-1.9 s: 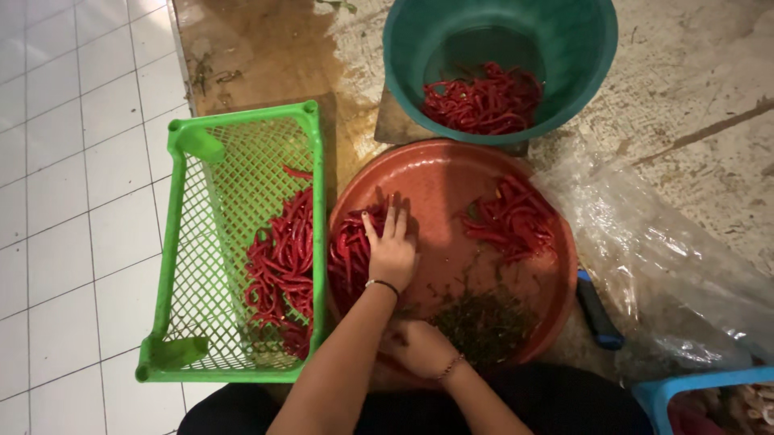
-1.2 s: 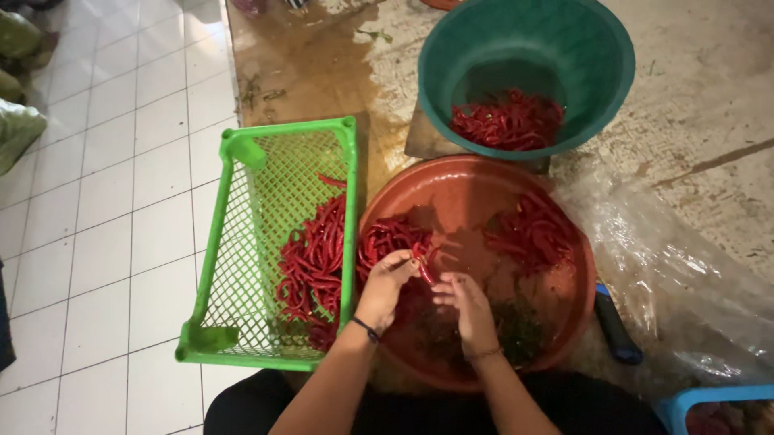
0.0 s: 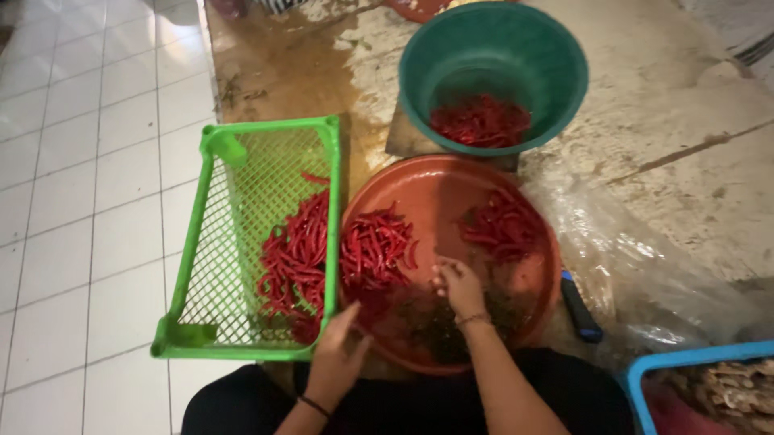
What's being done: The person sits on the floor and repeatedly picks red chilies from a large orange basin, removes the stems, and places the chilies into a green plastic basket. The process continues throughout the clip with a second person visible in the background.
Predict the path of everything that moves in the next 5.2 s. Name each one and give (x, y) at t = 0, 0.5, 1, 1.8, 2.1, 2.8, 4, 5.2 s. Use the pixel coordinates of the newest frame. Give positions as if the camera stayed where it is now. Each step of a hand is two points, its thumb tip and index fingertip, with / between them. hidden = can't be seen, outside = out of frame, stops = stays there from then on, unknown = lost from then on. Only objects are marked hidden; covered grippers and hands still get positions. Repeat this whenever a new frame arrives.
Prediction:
red chili: hidden hidden hidden hidden hidden hidden (310, 280) (321, 320)
left hand: (368, 338)/(355, 305) (399, 385)/(403, 364) (391, 372)/(390, 354) (392, 365)/(393, 350) (398, 366)/(397, 351) (403, 361)/(404, 346) (295, 289)/(299, 277) (311, 298)/(309, 296)
right hand: (440, 259)/(434, 256) (403, 307)/(398, 305) (399, 313)/(393, 305) (394, 283)/(391, 271) (369, 261)/(381, 229) (384, 293)/(384, 271) (315, 280)/(317, 276) (328, 324)/(329, 336)

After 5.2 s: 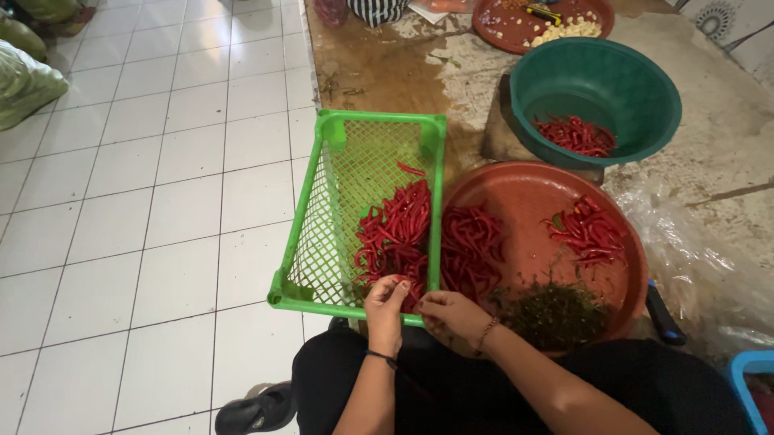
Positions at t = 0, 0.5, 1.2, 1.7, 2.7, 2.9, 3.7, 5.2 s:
red chili: (412, 297) (418, 300) (429, 311) (496, 275) hidden hidden hidden hidden
red chili: hidden hidden hidden hidden hidden (410, 253) (429, 262) hidden
left hand: (407, 275)/(405, 273) (414, 282)/(416, 275) (428, 296)/(430, 291) (348, 269)/(340, 261) (358, 278)/(358, 271) (374, 271)/(372, 263) (427, 284)/(430, 280) (429, 300)/(428, 291)
right hand: (417, 302)/(417, 313) (420, 310)/(420, 324) (428, 317)/(430, 323) (489, 277)/(494, 270) (417, 266)/(415, 255) (419, 256)/(418, 246) (430, 267)/(426, 267) (486, 291)/(487, 287)

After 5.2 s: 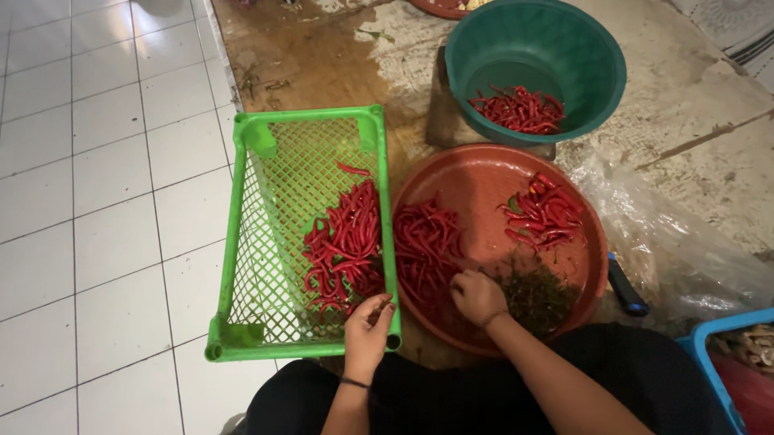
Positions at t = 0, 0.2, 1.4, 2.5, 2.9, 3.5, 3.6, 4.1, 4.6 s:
red chili: hidden hidden hidden (377, 278) (399, 288) (459, 259) hidden hidden hidden
left hand: (391, 307)/(390, 297) (392, 304)/(391, 296) (375, 287)/(381, 278) (361, 280)/(366, 275) (387, 285)/(391, 279) (309, 293)/(310, 283) (303, 301)/(301, 290) (250, 336)/(247, 325) (272, 330)/(271, 319)
right hand: (449, 287)/(450, 281) (454, 288)/(450, 286) (430, 265)/(439, 257) (390, 278)/(387, 273) (415, 291)/(412, 291) (468, 258)/(467, 250) (471, 258)/(471, 248) (355, 273)/(351, 269) (320, 273)/(315, 271)

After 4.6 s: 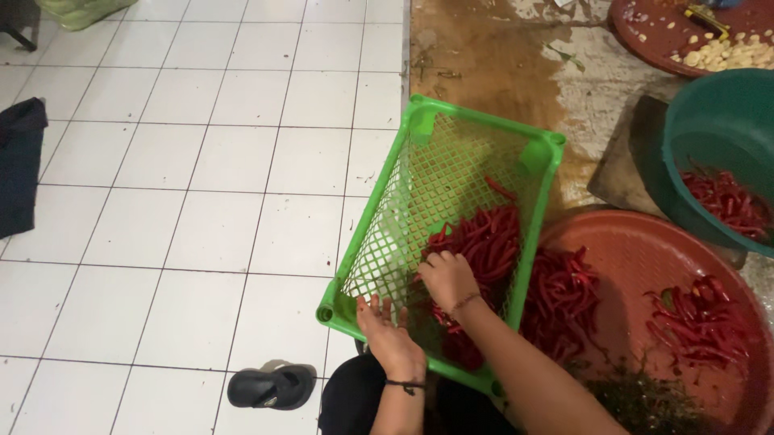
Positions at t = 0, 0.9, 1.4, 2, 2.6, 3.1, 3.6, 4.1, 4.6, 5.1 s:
dark red chili: hidden hidden (452, 299) (525, 313) (672, 338) hidden hidden hidden hidden hidden
left hand: (363, 309)/(360, 296) (359, 301)/(357, 289) (373, 300)/(373, 286) (378, 291)/(381, 276) (403, 290)/(403, 276) (363, 292)/(355, 276) (368, 280)/(367, 269) (391, 280)/(390, 269) (453, 292)/(455, 280) (452, 294)/(454, 294)
right hand: (424, 275)/(420, 270) (553, 321)/(554, 307) (454, 307)/(460, 300) (540, 326)/(542, 318) (666, 339)/(664, 329) (601, 349)/(597, 337) (505, 315)/(500, 306) (451, 297)/(448, 292) (473, 311)/(463, 308) (477, 325)/(469, 317)

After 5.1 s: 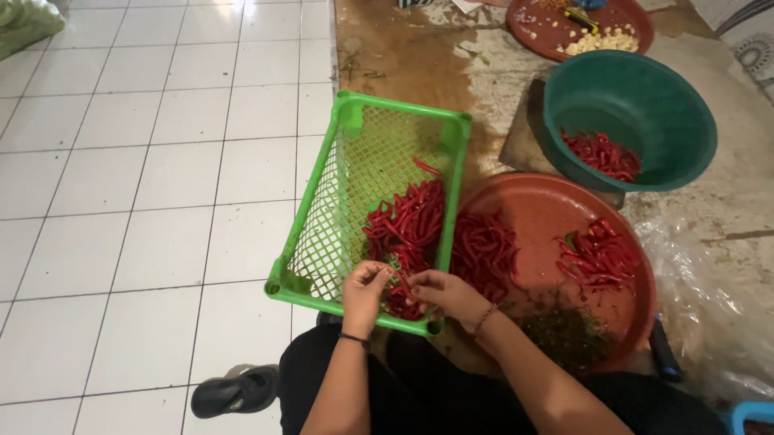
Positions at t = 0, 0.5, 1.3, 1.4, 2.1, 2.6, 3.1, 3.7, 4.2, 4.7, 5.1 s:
red chili: (403, 279) (407, 293) (424, 326) (430, 326) hidden hidden hidden hidden hidden hidden hidden
left hand: (390, 266)/(392, 265) (401, 274)/(397, 268) (420, 314)/(415, 297) (424, 314)/(415, 293) (361, 296)/(357, 283) (306, 278)/(291, 265) (319, 290)/(316, 271) (385, 281)/(381, 273) (357, 266)/(358, 256) (366, 265)/(370, 258) (369, 267)/(372, 259)
right hand: (415, 290)/(409, 286) (419, 295)/(412, 296) (428, 326)/(423, 326) (440, 324)/(432, 325) (513, 283)/(505, 274) (516, 292)/(510, 285) (393, 290)/(392, 282) (406, 293)/(401, 290) (469, 270)/(465, 263) (495, 258)/(493, 256) (489, 262)/(497, 254)

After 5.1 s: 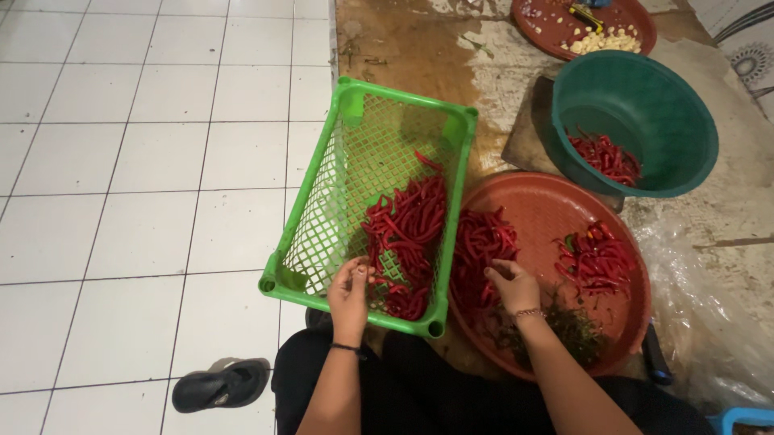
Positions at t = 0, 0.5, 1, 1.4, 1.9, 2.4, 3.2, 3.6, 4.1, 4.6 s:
red chili: hidden hidden (396, 282) (423, 276) hidden hidden hidden hidden hidden hidden
left hand: (363, 263)/(366, 255) (362, 264)/(372, 258) (367, 268)/(378, 263) (361, 266)/(371, 261) (360, 266)/(368, 261) (369, 270)/(379, 266) (359, 265)/(368, 260) (359, 267)/(368, 262) (364, 272)/(377, 265) (365, 271)/(374, 265)
right hand: (484, 262)/(492, 254) (430, 272)/(427, 263) (402, 283)/(402, 280) (423, 276)/(418, 272) (485, 260)/(486, 248) (392, 293)/(399, 286) (474, 256)/(473, 248) (437, 268)/(433, 259) (381, 283)/(381, 283) (479, 255)/(476, 249)

